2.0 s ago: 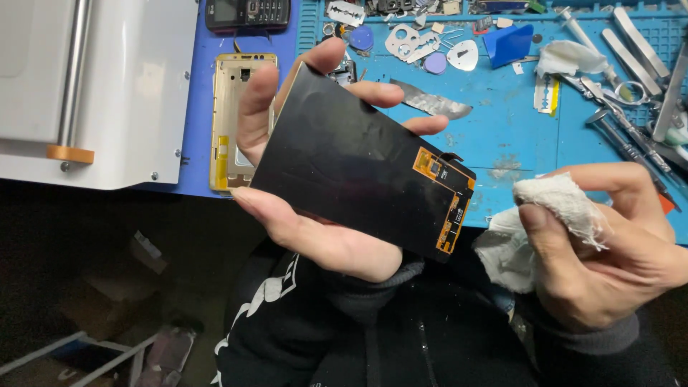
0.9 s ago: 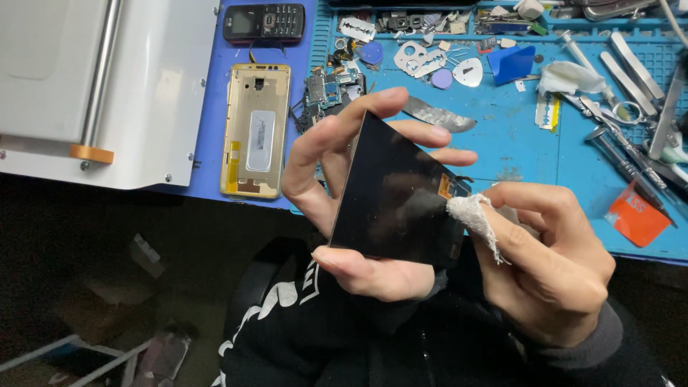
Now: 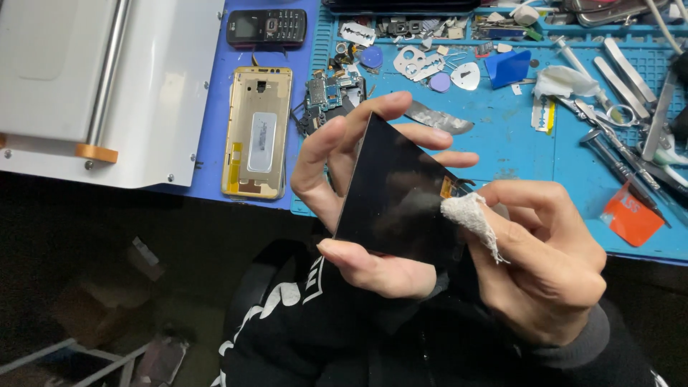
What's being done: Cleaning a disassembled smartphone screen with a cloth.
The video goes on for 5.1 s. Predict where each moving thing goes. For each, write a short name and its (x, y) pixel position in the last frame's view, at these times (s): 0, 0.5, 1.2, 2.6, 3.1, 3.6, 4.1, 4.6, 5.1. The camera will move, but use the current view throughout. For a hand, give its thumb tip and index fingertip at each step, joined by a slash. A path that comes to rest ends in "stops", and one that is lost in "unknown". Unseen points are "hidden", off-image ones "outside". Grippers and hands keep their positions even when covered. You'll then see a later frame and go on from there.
black smartphone screen panel: (398, 198) (392, 193) (384, 177) (403, 188) (438, 183) (444, 191) (504, 212) (511, 194) (511, 208)
white cleaning cloth: (476, 218) (477, 217) (490, 233) (480, 239) (511, 210) (589, 142) (613, 174) (577, 153) (585, 140)
left hand: (318, 249)/(328, 125) (308, 243)/(325, 123) (279, 188)/(312, 87) (328, 196)/(352, 94) (379, 124)/(431, 71) (380, 120)/(429, 52) (503, 259)/(503, 75) (512, 234)/(447, 41) (513, 217)/(431, 21)
right hand: (465, 222)/(464, 203) (465, 223)/(464, 202) (483, 247)/(486, 227) (460, 251)/(465, 231) (499, 237)/(508, 176) (583, 161)/(551, 121) (586, 193)/(581, 159) (563, 172)/(554, 156) (579, 154)/(568, 137)

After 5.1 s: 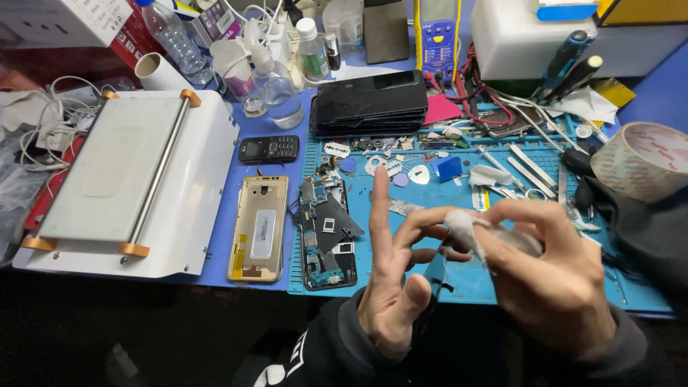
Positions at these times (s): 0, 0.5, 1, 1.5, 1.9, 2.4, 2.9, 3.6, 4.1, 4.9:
black smartphone screen panel: (433, 277) (435, 299) (424, 272) (442, 248) (412, 265) (410, 270) (424, 273) (432, 272) (448, 286) (414, 276)
white cleaning cloth: (484, 234) (474, 282) (539, 225) (458, 282) (533, 229) (522, 214) (508, 228) (485, 226) (478, 233) (502, 274)
left hand: (423, 278)/(374, 173) (432, 286)/(396, 175) (398, 266)/(405, 177) (409, 279)/(395, 179) (381, 261)/(372, 172) (366, 255)/(367, 171) (373, 231)/(399, 175) (382, 260)/(386, 175) (427, 254)/(436, 179) (332, 217)/(377, 160)
right hand: (485, 244)/(471, 233) (468, 290)/(460, 297) (532, 253)/(530, 223) (452, 291)/(447, 296) (525, 257)/(510, 206) (532, 231)/(515, 206) (493, 245)/(495, 222) (467, 254)/(473, 215) (488, 262)/(465, 235) (477, 289)/(472, 263)

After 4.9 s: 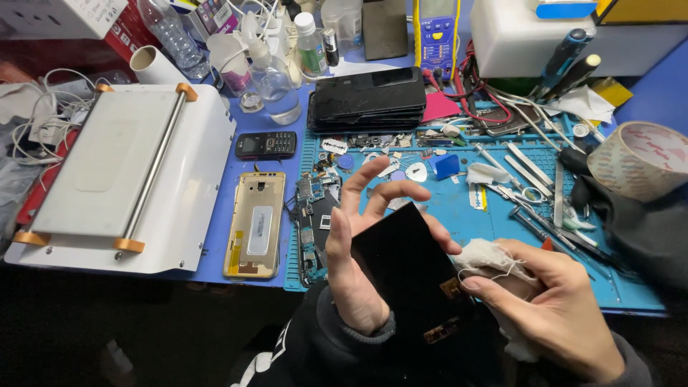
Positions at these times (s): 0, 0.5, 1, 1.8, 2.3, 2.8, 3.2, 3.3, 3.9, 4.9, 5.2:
black smartphone screen panel: (413, 274) (424, 284) (536, 207) (473, 215) (447, 226) (435, 231) (455, 206) (433, 219) (399, 249) (410, 256) (398, 252)
white cleaning cloth: (500, 274) (495, 283) (528, 302) (471, 296) (479, 303) (504, 302) (477, 295) (457, 300) (464, 312) (456, 229) (441, 244)
left hand: (333, 213)/(378, 158) (388, 244)/(404, 166) (399, 272)/(406, 223) (428, 272)/(414, 205) (402, 238)/(395, 192) (323, 199)/(378, 176) (436, 251)/(410, 203) (426, 236)/(409, 205) (362, 207)/(364, 192) (414, 231)/(398, 214) (392, 222)/(375, 205)
right hand: (474, 289)/(471, 263) (462, 290)/(448, 251) (570, 236)/(555, 210) (495, 252)/(481, 231) (473, 263)/(466, 265) (511, 245)/(515, 249) (511, 246)/(497, 231) (480, 265)/(484, 259) (421, 317)/(430, 267) (452, 242)/(437, 218) (445, 268)/(428, 239)

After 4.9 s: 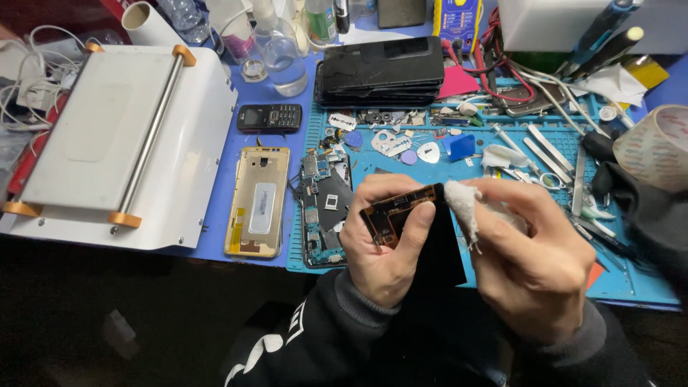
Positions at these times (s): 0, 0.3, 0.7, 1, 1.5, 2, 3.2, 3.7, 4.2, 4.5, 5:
black smartphone screen panel: (425, 236) (412, 233) (397, 229) (383, 227) (387, 221) (346, 212) (355, 213) (394, 229) (430, 252) (452, 268) (469, 226)
white cleaning cloth: (475, 210) (457, 225) (452, 235) (452, 250) (450, 235) (468, 256) (460, 250) (458, 248) (494, 274) (516, 312) (565, 256)
left hand: (430, 210)/(414, 192) (407, 200)/(389, 181) (386, 193)/(366, 176) (359, 186)/(340, 165) (366, 180)/(351, 169) (306, 174)/(291, 164) (323, 173)/(311, 165) (386, 191)/(364, 178) (430, 212)/(412, 191) (401, 231)/(455, 175) (434, 224)/(486, 182)
right hand: (469, 224)/(456, 198) (459, 250)/(445, 220) (455, 257)/(435, 225) (452, 270)/(435, 243) (456, 257)/(436, 229) (486, 288)/(455, 247) (461, 272)/(442, 238) (466, 273)/(441, 242) (468, 271)/(460, 251) (495, 284)/(486, 246) (536, 279)/(547, 238)

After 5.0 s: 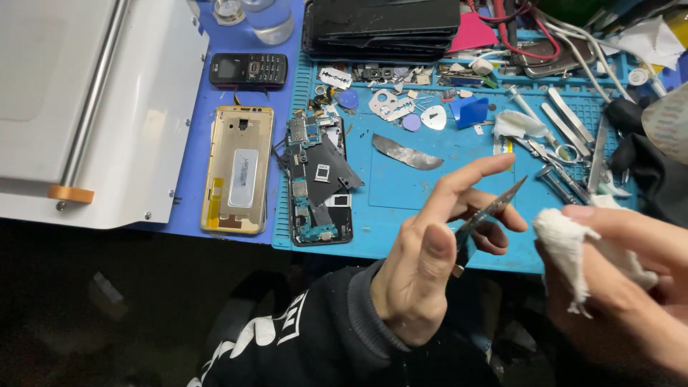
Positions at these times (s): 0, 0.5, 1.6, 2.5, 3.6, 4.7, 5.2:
black smartphone screen panel: (480, 220) (482, 227) (462, 240) (469, 238) (456, 237) (405, 215) (439, 224)
white cleaning cloth: (581, 247) (551, 222) (578, 185) (551, 200) (502, 230) (516, 281) (546, 280)
left hand: (442, 225)/(503, 161) (452, 231)/(519, 181) (405, 207)/(499, 170) (417, 216)/(503, 177) (415, 211)/(490, 165) (299, 176)/(387, 120) (336, 161)/(404, 132)
right hand: (543, 269)/(563, 227) (527, 234)/(522, 220) (564, 199)/(566, 165) (526, 220)/(523, 187) (467, 228)/(472, 232) (490, 282)/(488, 264) (516, 274)/(534, 253)

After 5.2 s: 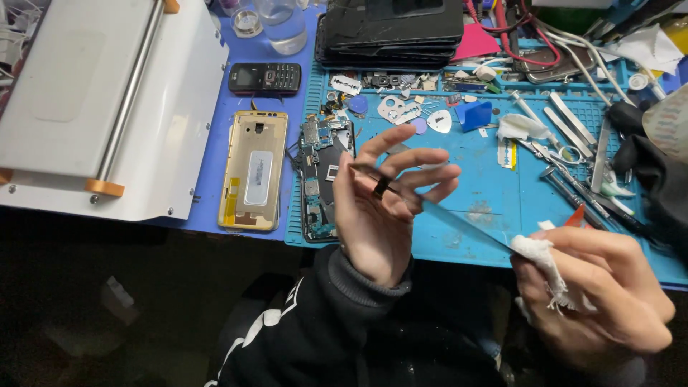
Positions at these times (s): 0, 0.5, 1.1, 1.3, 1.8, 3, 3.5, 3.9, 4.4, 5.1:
black smartphone screen panel: (441, 215) (445, 212) (455, 205) (471, 211) (481, 221) (433, 192) (450, 201) (459, 202) (527, 128) (452, 151)
white cleaning cloth: (546, 269) (578, 249) (587, 219) (596, 206) (580, 188) (556, 213) (533, 269) (528, 253) (604, 193) (546, 210)
left hand: (343, 156)/(407, 128) (355, 152)/(423, 127) (361, 161)/(463, 130) (390, 177)/(481, 148) (446, 238)/(513, 194) (488, 265)/(451, 154) (524, 325)/(479, 172) (531, 333)/(485, 168) (500, 292)/(456, 174) (460, 312)/(474, 299)
right hand: (518, 265)/(534, 242) (553, 264)/(560, 236) (567, 219)/(576, 212) (587, 204)/(590, 190) (557, 170)/(570, 165) (529, 228)/(598, 127) (499, 282)/(495, 203) (479, 281)/(473, 194) (544, 199)/(562, 105) (486, 181)/(480, 111)

